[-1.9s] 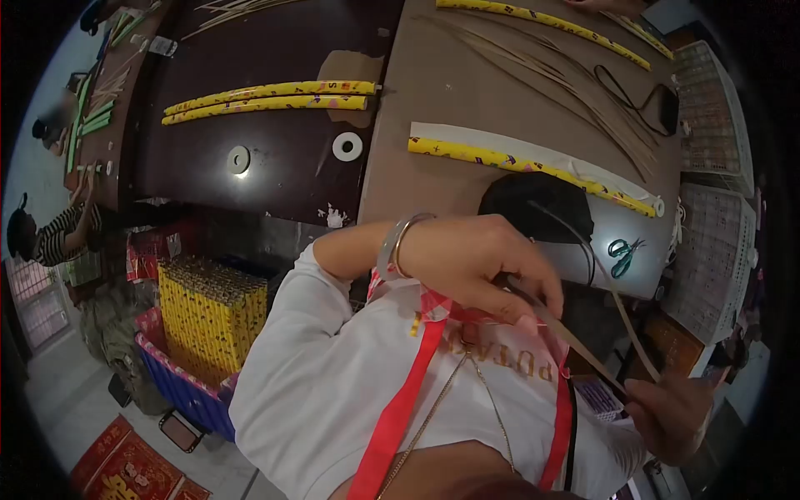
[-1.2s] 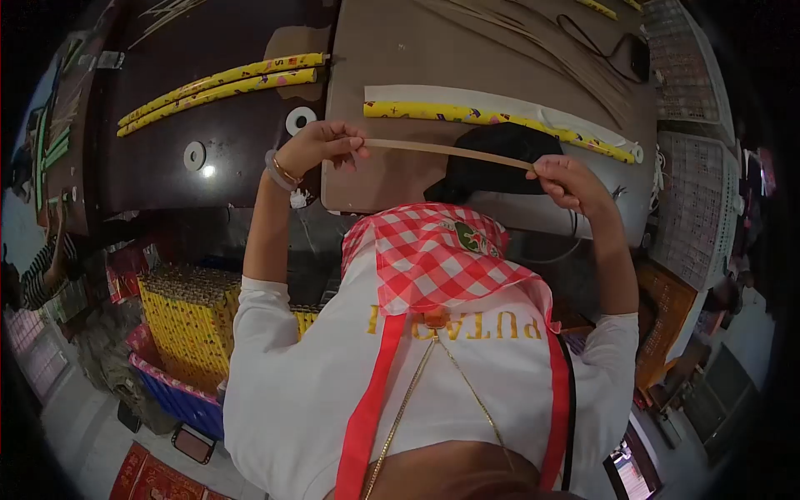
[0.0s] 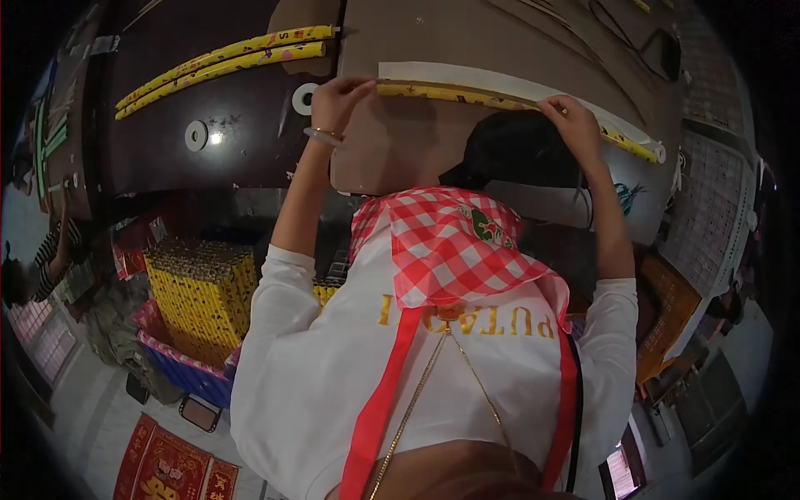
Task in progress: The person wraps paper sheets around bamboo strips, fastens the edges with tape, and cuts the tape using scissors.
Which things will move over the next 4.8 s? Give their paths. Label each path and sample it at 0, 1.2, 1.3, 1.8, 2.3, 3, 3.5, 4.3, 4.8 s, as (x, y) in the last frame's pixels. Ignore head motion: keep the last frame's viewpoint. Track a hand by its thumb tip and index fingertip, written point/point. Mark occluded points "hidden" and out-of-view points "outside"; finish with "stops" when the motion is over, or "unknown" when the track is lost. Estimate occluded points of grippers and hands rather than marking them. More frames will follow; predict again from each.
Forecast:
thin bamboo strip: (525, 100) (507, 81) (507, 80) (514, 80) (520, 83) (522, 83) (525, 84) (526, 88) (521, 82)
left hand: (370, 85)/(366, 80) (377, 71)/(355, 67) (378, 70)/(355, 67) (377, 71)/(356, 64) (377, 71)/(355, 64) (376, 70)/(355, 63) (375, 72)/(355, 64) (375, 73)/(355, 62) (337, 42)/(328, 39)
right hand: (543, 105)/(548, 103) (524, 86)/(531, 86) (523, 85)/(530, 86) (523, 83)/(529, 88) (528, 85)/(532, 86) (530, 86)/(534, 88) (532, 86)/(537, 90) (533, 84)/(533, 86) (531, 82)/(531, 83)

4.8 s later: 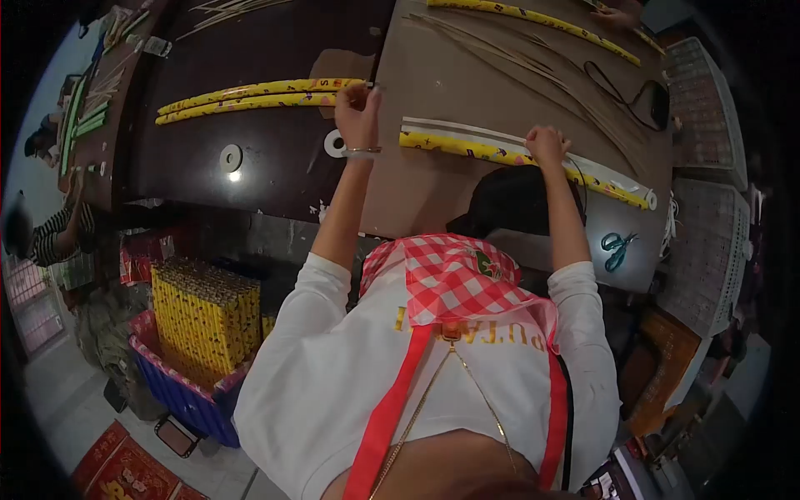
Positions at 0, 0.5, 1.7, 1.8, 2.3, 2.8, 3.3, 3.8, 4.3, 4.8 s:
thin bamboo strip: (522, 141) (523, 144) (524, 143) (523, 144) (519, 142) (539, 149) (536, 153) (537, 150) (544, 147) (544, 153)
white tape backing strip: hidden hidden hidden hidden hidden (630, 180) (644, 194) (664, 201) stops
left hand: (373, 93)/(366, 90) (312, 344)/(354, 302) (229, 273)/(281, 294) (303, 325)/(368, 346) (515, 143)/(508, 135) (504, 140)/(497, 137) stops
right hand: (531, 141)/(531, 142) (530, 143)/(529, 141) (529, 144)/(530, 141) (530, 143)/(529, 142) (529, 140)/(528, 138) (586, 158)/(582, 154) (653, 197)/(651, 192) (638, 170)/(634, 165) (580, 154)/(572, 165) (609, 179)/(610, 184)

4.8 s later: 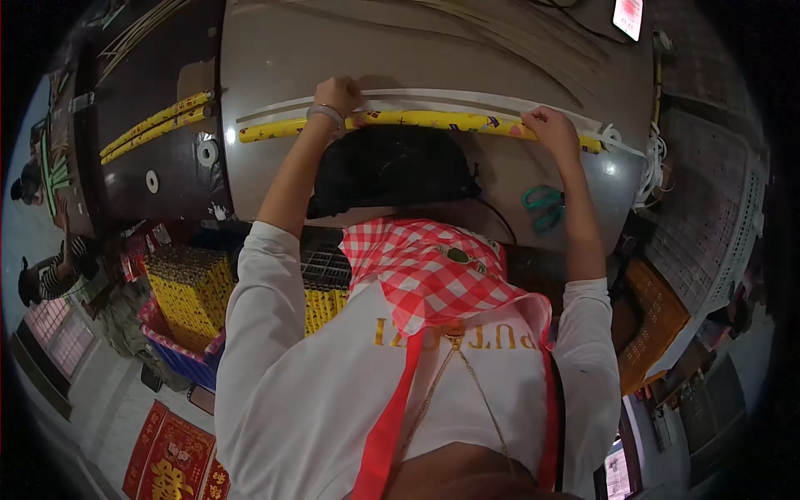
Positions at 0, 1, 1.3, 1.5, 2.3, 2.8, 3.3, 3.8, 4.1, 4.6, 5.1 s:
thin bamboo strip: (410, 97) (425, 95) (425, 96) (423, 96) (425, 96) (417, 94) (425, 95) (435, 94) (430, 98) (453, 100) (456, 98)
white tape backing strip: (612, 142) (612, 135) (612, 133) (612, 131) (585, 107) (576, 108) (576, 108) (576, 108) (578, 111) (595, 105) (603, 100)
left hand: (361, 96)/(354, 94) (364, 99)/(354, 96) (363, 100)/(354, 95) (364, 100)/(354, 94) (362, 97)/(354, 94) (360, 98)/(352, 94) (361, 98)/(353, 95) (364, 92)/(358, 85) (477, 96)/(479, 94) (514, 123)/(528, 105) (510, 125)/(532, 108)
right hand: (523, 115)/(530, 120) (520, 107)/(528, 109) (521, 106)/(529, 109) (520, 105)/(527, 110) (525, 105)/(531, 107) (437, 110)/(433, 99) (456, 119)/(450, 106) (505, 120)/(502, 109) (550, 110)/(556, 118) (561, 101)/(564, 110) (571, 100)/(574, 108)

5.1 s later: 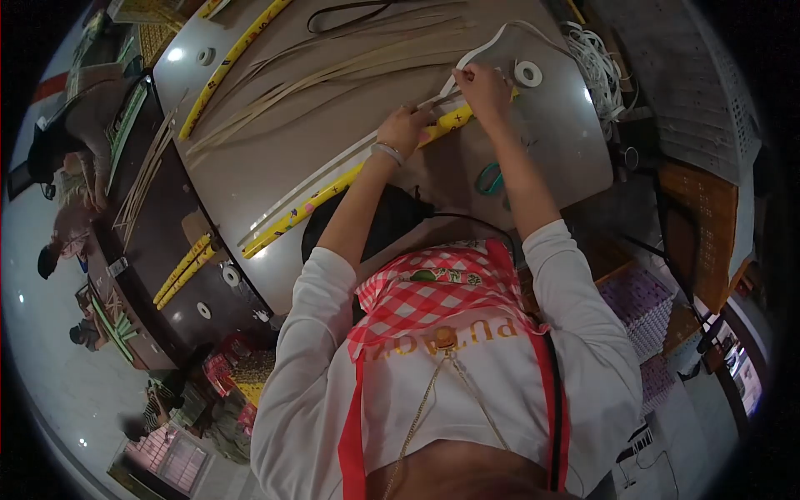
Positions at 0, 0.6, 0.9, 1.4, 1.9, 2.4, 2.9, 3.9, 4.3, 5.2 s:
white tape backing strip: (488, 45) (528, 53) (632, 52) hidden hidden hidden hidden hidden hidden hidden
right hand: (456, 71)/(468, 74) (564, 35)/(562, 43) (663, 76)/(657, 71) (481, 116)/(477, 107) (476, 89)/(476, 78) (485, 91)/(491, 87) (480, 87)/(478, 79) (500, 76)/(505, 67) (477, 80)/(468, 69) (478, 90)/(459, 91)

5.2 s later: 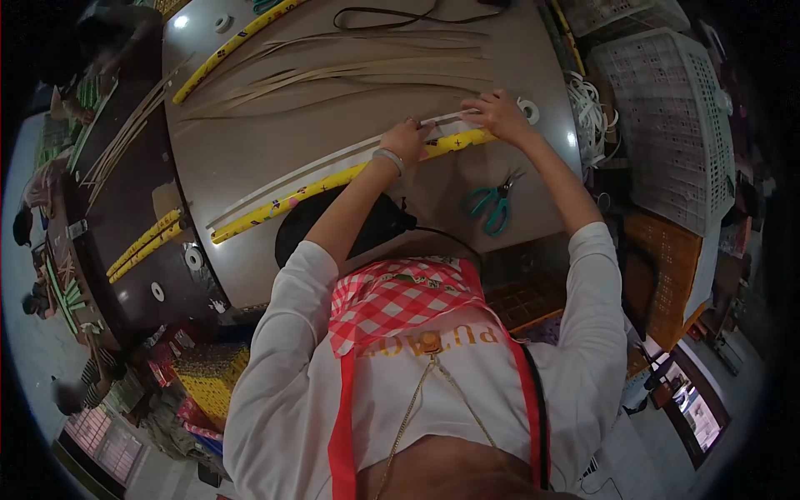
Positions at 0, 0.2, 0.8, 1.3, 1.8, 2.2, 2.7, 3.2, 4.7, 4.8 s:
yellow patterned paper tube: (356, 172) (356, 172) (356, 172) (356, 172) (356, 172) (356, 172) (356, 172) (356, 172) (336, 169) (333, 171)
left hand: (421, 152)/(433, 123) (422, 152)/(433, 124) (422, 151)/(432, 125) (426, 152)/(430, 134) (425, 151)/(434, 126) (421, 154)/(426, 131) (428, 146)/(426, 139) (425, 149)/(424, 133) (254, 213)/(247, 201) (252, 215)/(246, 204)
right hand: (480, 118)/(463, 116) (484, 112)/(469, 105) (473, 117)/(453, 109) (453, 124)/(437, 118) (449, 124)/(437, 119) (446, 128)/(437, 117) (445, 127)/(436, 120) (490, 111)/(483, 102) (459, 145)/(455, 127) (457, 145)/(454, 126)

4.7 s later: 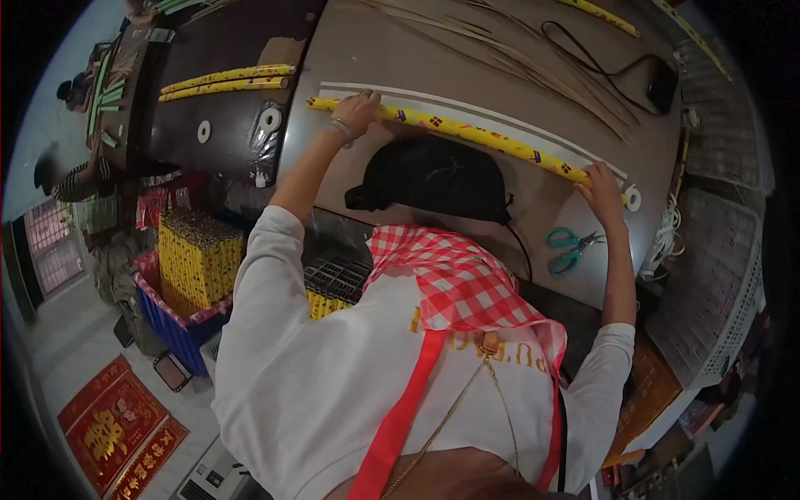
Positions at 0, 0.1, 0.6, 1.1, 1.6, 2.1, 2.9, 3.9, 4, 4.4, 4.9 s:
yellow patterned paper tube: (475, 132) (472, 132) (473, 141) (497, 148) (495, 145) (472, 135) (464, 132) (484, 142) (484, 141) (482, 128) (490, 116)
left hand: (372, 116)/(373, 102) (369, 117)/(372, 103) (368, 125)/(373, 115) (371, 128)/(375, 111) (370, 124)/(379, 106) (368, 123)/(370, 108) (370, 125)/(372, 107) (370, 128)/(372, 111) (374, 128)/(374, 110) (388, 111)/(379, 83) (399, 99)/(392, 63)
right hand: (581, 187)/(587, 171) (579, 185)/(587, 170) (575, 186)/(584, 174) (574, 186)/(583, 173) (574, 185)/(583, 173) (581, 180)/(586, 167) (585, 178)/(589, 164) (583, 186)/(591, 172) (584, 185)/(593, 174) (592, 167)/(596, 158) (560, 131)/(564, 125)

